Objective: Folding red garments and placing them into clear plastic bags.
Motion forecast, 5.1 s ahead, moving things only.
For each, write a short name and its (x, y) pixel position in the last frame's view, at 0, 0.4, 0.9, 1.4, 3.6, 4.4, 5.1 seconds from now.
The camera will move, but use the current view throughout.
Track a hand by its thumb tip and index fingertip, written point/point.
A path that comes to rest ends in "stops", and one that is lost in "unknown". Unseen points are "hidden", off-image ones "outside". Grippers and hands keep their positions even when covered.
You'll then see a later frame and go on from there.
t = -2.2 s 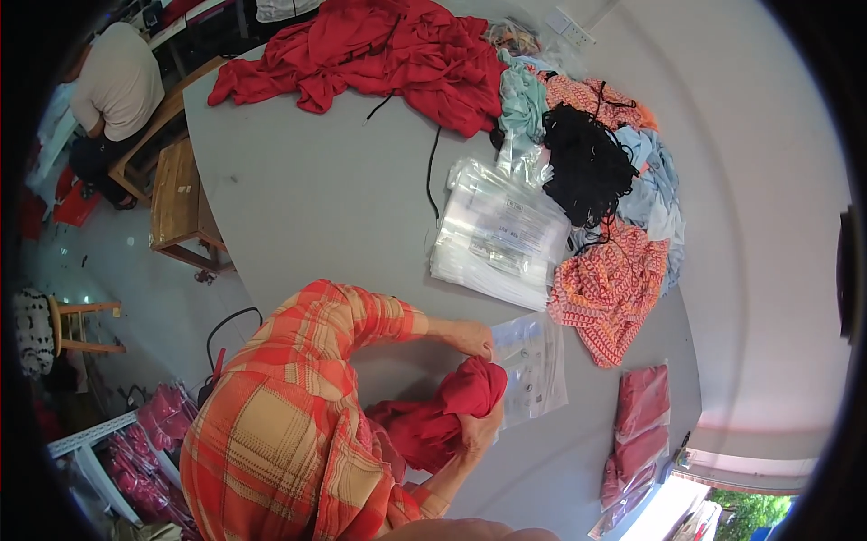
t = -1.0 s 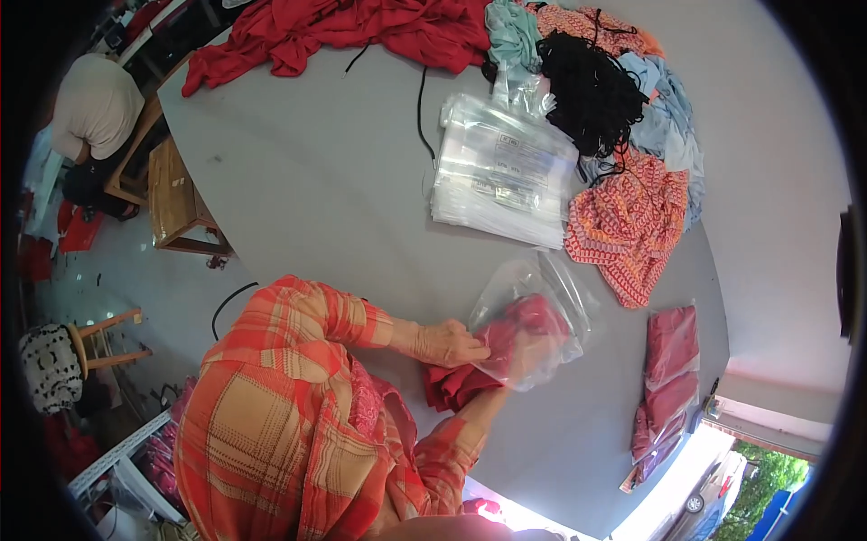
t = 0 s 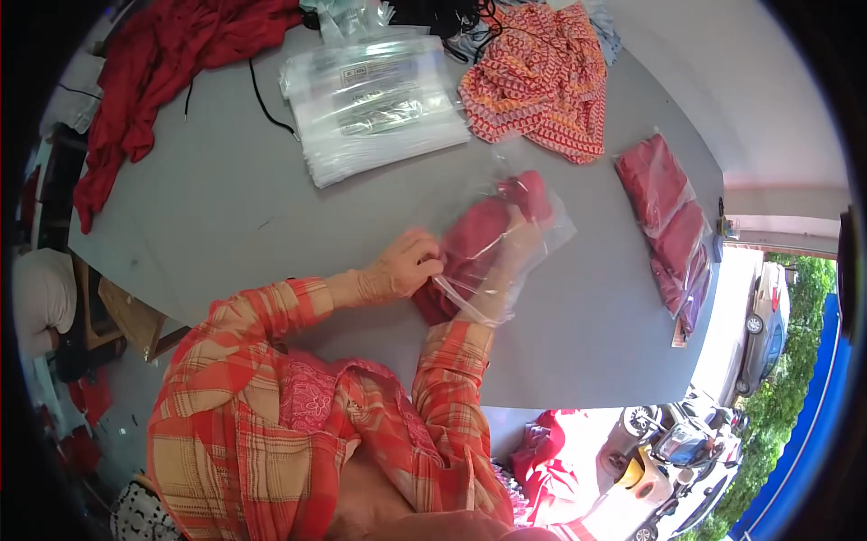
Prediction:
folded red garment: (477, 243) (509, 235) (503, 238) (488, 219) (491, 242) (493, 243) (496, 254)
clear plastic zip bag: (501, 237) (510, 233) (517, 234) (495, 219) (495, 261) (491, 252) (493, 263)
left hand: (429, 281)/(439, 272) (434, 290)/(452, 259) (450, 239)/(442, 210) (442, 240)/(455, 232) (436, 250)/(452, 258) (402, 264)/(404, 244) (414, 293)/(394, 303)
right hand: (511, 196)/(549, 198) (507, 217)/(548, 224) (469, 265)/(494, 238) (455, 263)/(472, 242) (461, 349)/(474, 345) (411, 258)/(434, 227) (401, 312)/(405, 307)

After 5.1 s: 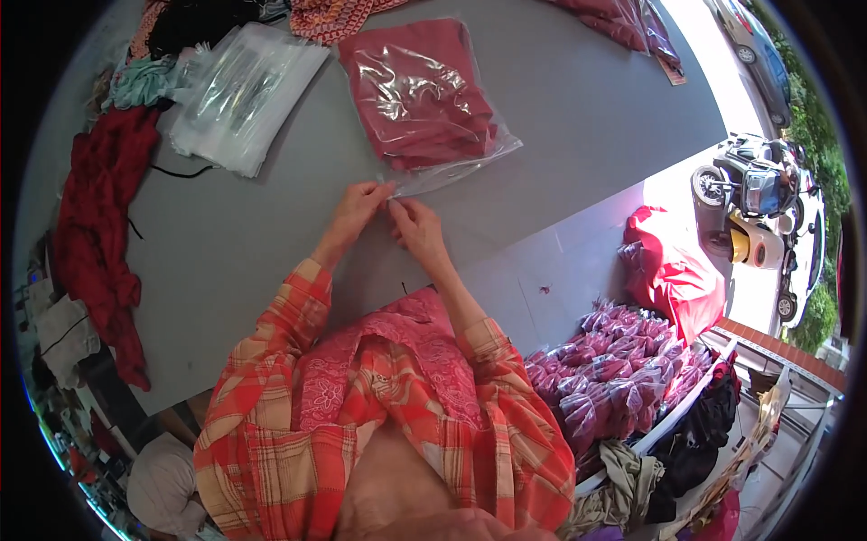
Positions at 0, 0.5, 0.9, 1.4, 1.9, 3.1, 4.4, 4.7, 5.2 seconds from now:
folded red garment: (417, 95) (422, 102) (425, 107) (419, 106) (448, 101) outside stops
clear plastic zip bag: (423, 103) (426, 107) (432, 111) (426, 113) (457, 103) outside stops
red pants with black drawstring: hidden hidden hidden hidden hidden hidden (102, 284) (148, 291) (172, 308)
left hand: (391, 183)/(385, 206) (415, 198)/(413, 215) (435, 199)/(435, 215) (427, 208)/(422, 219) (526, 160)/(520, 172) (442, 142)/(428, 124) (129, 311)/(122, 312) (167, 344)/(161, 340) (238, 318)/(220, 305)
right hand: (396, 207)/(399, 202) (441, 180)/(442, 185) (497, 145)/(493, 152) (456, 185)/(455, 204) (557, 88)/(545, 85) (379, 25)/(373, 21) (95, 215)/(89, 207) (204, 216)/(200, 204) (271, 315)/(255, 311)

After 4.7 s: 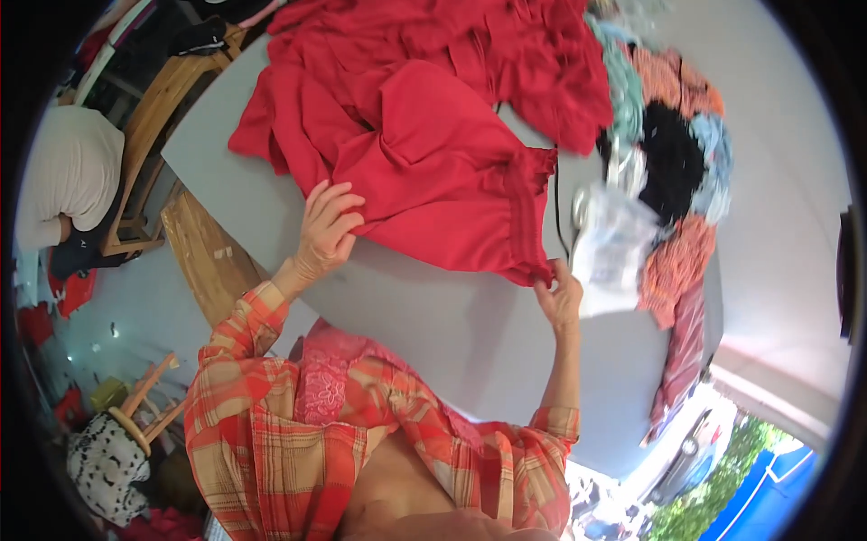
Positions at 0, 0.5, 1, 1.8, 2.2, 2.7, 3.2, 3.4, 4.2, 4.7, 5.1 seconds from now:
red pants with black drawstring: (413, 169) (422, 242) (401, 242) (373, 214) (402, 173) (263, 138) (279, 24) (460, 269) (478, 327) (490, 305) (476, 293)
stack of clear plastic bags: (610, 250) (610, 250) (610, 250) (610, 250) (610, 250) (610, 250) (610, 250) (610, 250) (610, 250) (608, 275) (618, 262)
left hand: (344, 221)/(354, 215) (465, 357)/(472, 336) (331, 313)/(342, 307) (353, 245)/(359, 211) (338, 219)/(311, 184) unknown
right hand: (538, 277)/(547, 266) (454, 361)/(454, 348) (440, 274)/(443, 247) (384, 229)/(348, 193) (537, 107)/(526, 50) unknown

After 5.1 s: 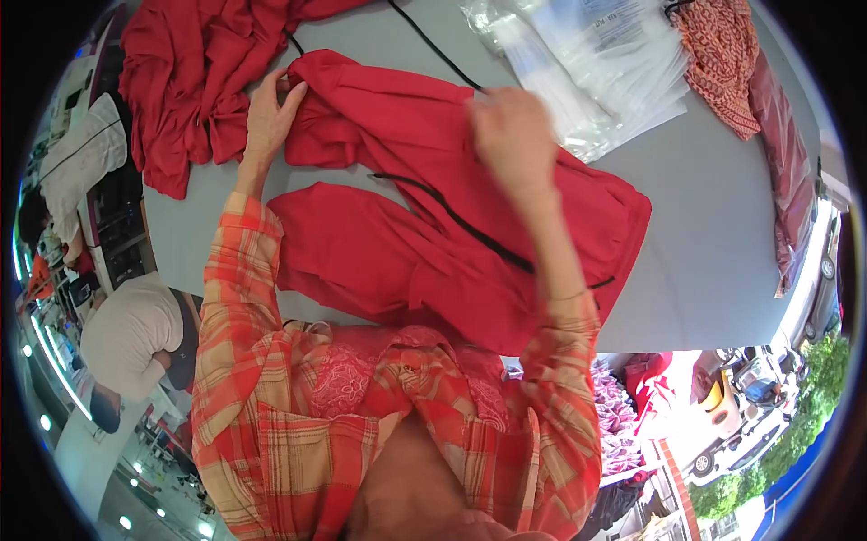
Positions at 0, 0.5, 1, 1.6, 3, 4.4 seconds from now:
red pants with black drawstring: (454, 203) (449, 240) (428, 217) (437, 225) (429, 227) (431, 218)
left hand: (300, 86)/(286, 70) (264, 195)/(268, 185) (208, 136)/(212, 122) (246, 168)/(249, 151) (238, 128)/(236, 114) (384, 171)/(384, 150)
right hand: (476, 107)/(491, 90) (426, 259)/(404, 233) (516, 169)/(514, 151) (508, 208)/(502, 183) (431, 200)/(426, 190) (429, 170)/(428, 153)

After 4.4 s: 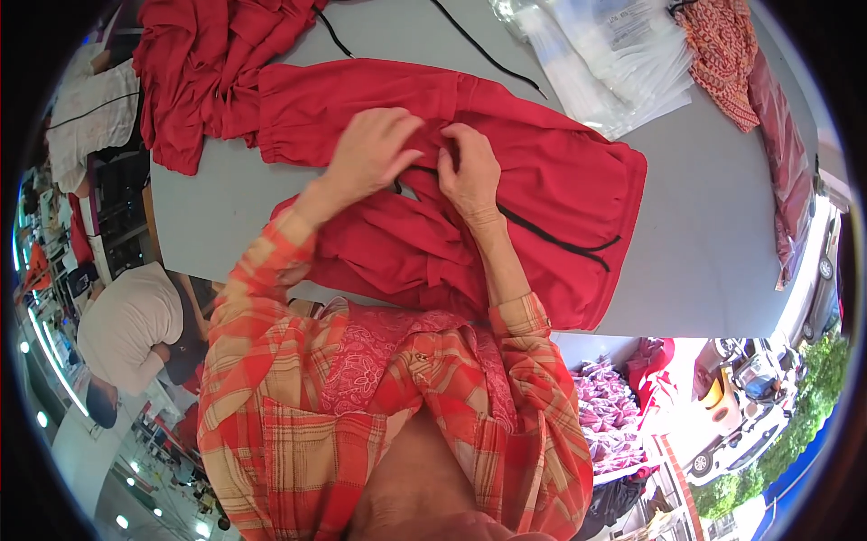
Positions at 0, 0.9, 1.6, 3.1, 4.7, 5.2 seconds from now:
red pants with black drawstring: (454, 196) (451, 205) (460, 233) (434, 156) (492, 222) (452, 197)
left hand: (407, 150)/(408, 128) (297, 227)/(286, 209) (225, 271)/(222, 274) (286, 112)/(288, 102) (326, 177)/(320, 149) (344, 221)/(350, 202)
right hand: (450, 151)/(451, 133) (549, 256)/(551, 240) (601, 297)/(599, 283) (629, 173)/(627, 128) (704, 223)/(708, 213) (350, 269)/(350, 231)

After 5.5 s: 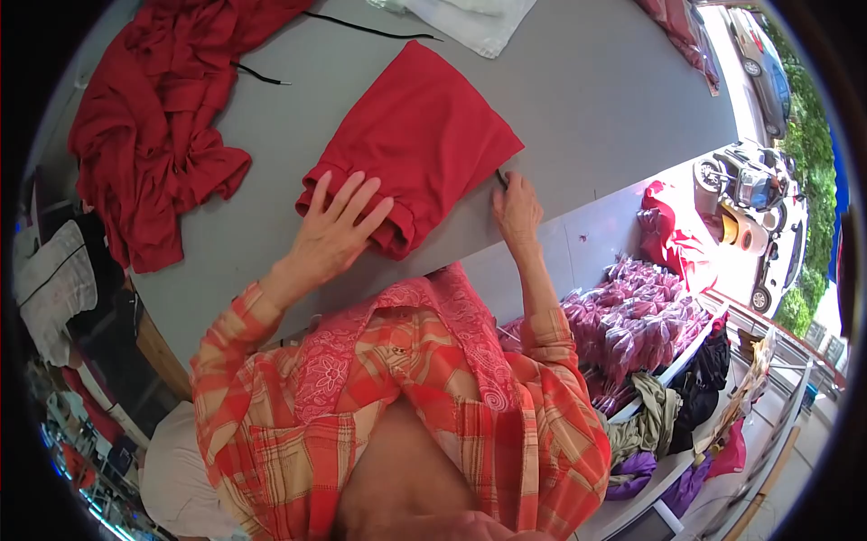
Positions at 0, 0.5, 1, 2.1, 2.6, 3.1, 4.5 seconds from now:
clear plastic zip bag: hidden hidden hidden hidden outside outside (417, 83)
left hand: (359, 235)/(381, 195) (346, 183)/(354, 152) (354, 251)/(384, 202) (400, 236)/(412, 203) (417, 242)/(426, 203) (422, 240)/(430, 211) (330, 115)/(344, 100)
right hand: (502, 181)/(505, 173) (475, 175)/(472, 181) (487, 172)/(478, 168) (396, 2)/outside (412, 4)/(412, 2) outside (392, 113)/(397, 105)

